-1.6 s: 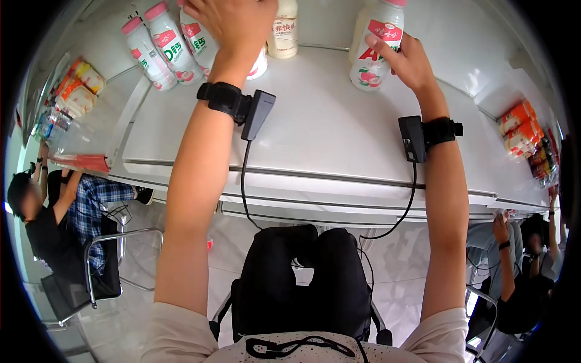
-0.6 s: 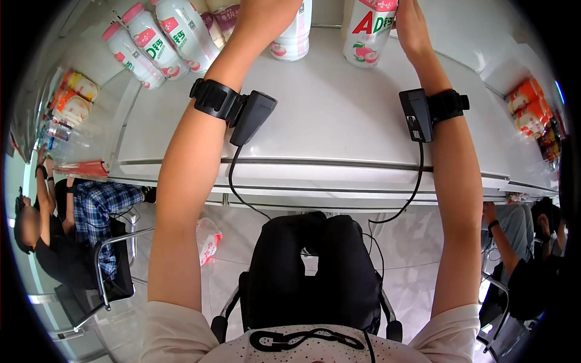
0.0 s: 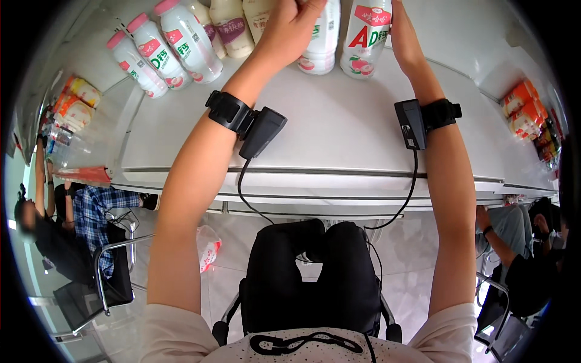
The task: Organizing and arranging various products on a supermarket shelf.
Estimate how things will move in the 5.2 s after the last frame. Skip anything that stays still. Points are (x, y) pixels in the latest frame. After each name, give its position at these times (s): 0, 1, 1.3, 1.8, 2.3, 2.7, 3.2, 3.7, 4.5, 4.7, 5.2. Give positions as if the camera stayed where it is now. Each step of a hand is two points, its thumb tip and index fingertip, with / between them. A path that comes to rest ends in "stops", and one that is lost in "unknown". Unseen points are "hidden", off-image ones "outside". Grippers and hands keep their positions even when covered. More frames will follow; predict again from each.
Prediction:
white AD milk bottle with pink cap: (367, 36) (366, 33) (369, 31) (365, 31) (369, 33) (373, 35) (387, 43) (371, 61) (450, 52) (449, 45) (450, 42)
white AD milk bottle with pink cap: (320, 34) (323, 29) (326, 28) (323, 30) (327, 31) (334, 34) (352, 41) (357, 38) (423, 36) (417, 33) (419, 32)
left hand: outside (329, 79)/(323, 54) (333, 75)/(329, 49) (331, 24)/(316, 19) (325, 12)/(315, 34) (338, 27)/(325, 30) (351, 53)/(354, 35) (358, 57)/(358, 36) (350, 47)/(344, 32) (342, 48)/(339, 32) (339, 47)/(338, 34)
right hand: outside (355, 66)/(349, 23) (354, 66)/(347, 22) (355, 47)/(352, 19) (350, 44)/(352, 22) (363, 25)/(368, 10) outside (364, 3)/outside (423, 12)/(450, 11) (418, 12)/(452, 6) (419, 9)/(469, 20)

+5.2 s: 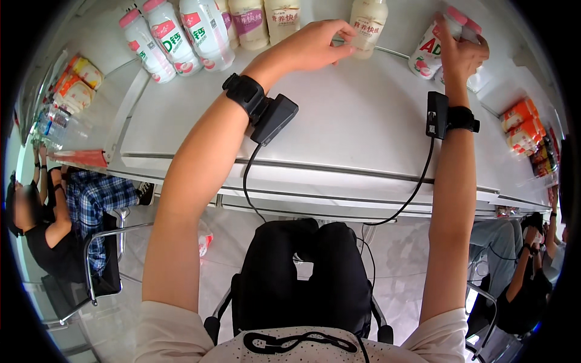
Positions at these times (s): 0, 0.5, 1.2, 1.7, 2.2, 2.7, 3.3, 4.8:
white AD milk bottle with pink cap: (434, 45) (433, 46) (433, 46) (433, 46) (433, 46) (433, 46) (431, 43) (357, 21)
cream-colored drink bottle: (367, 25) (367, 25) (367, 25) (364, 24) (344, 18) (318, 18) (317, 12) (317, 12)
left hand: (352, 50)/(352, 37) (350, 54)/(351, 39) (351, 57)/(350, 39) (361, 56)/(363, 41) (361, 45)/(365, 26) (365, 45)/(356, 24) (365, 38)/(348, 17) (355, 29)/(355, 4)
right hand: (432, 22)/(478, 37) (475, 35)/(482, 53) (437, 15)/(452, 12) (359, 44)/(376, 43) (352, 54)/(350, 46) (355, 47)/(344, 31) (420, 20)/(462, 17) (353, 48)/(361, 42)

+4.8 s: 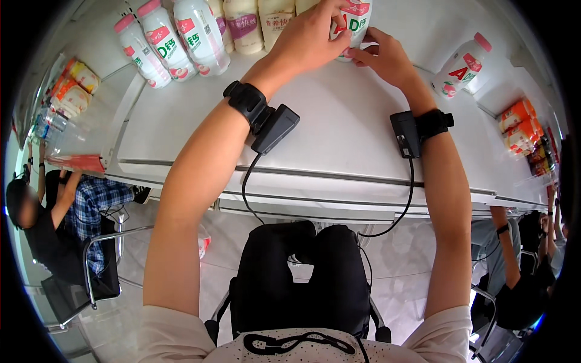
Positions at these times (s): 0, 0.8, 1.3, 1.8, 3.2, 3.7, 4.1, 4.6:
white AD milk bottle with pink cap: (460, 69) (457, 60) (385, 28) (388, 35) stops
white AD milk bottle with pink cap: (202, 36) (202, 36) (202, 36) (212, 38) (341, 47) (391, 50) (389, 48) (423, 53)
left hand: (350, 31)/(350, 6) (329, 10)/outside outside outside (360, 17)/(340, 26) (355, 21)/(337, 47) (354, 21)/(336, 44) (345, 9)/(336, 19)
right hand: (349, 50)/(356, 44) (447, 43)/(466, 55) (365, 44)/(387, 23) (373, 34)/(397, 19) (338, 48)/(342, 12) (391, 27)/(399, 3) (398, 23)/(402, 2) (438, 20)/(441, 18)

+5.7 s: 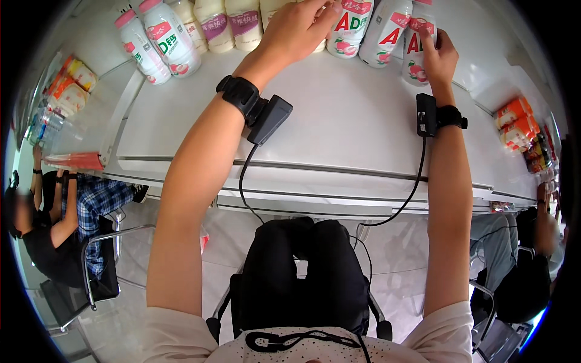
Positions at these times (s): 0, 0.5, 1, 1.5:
right hand: (423, 30)/(430, 35) (422, 34)/(417, 30) (413, 32)/(418, 34) (428, 27)/(431, 26)

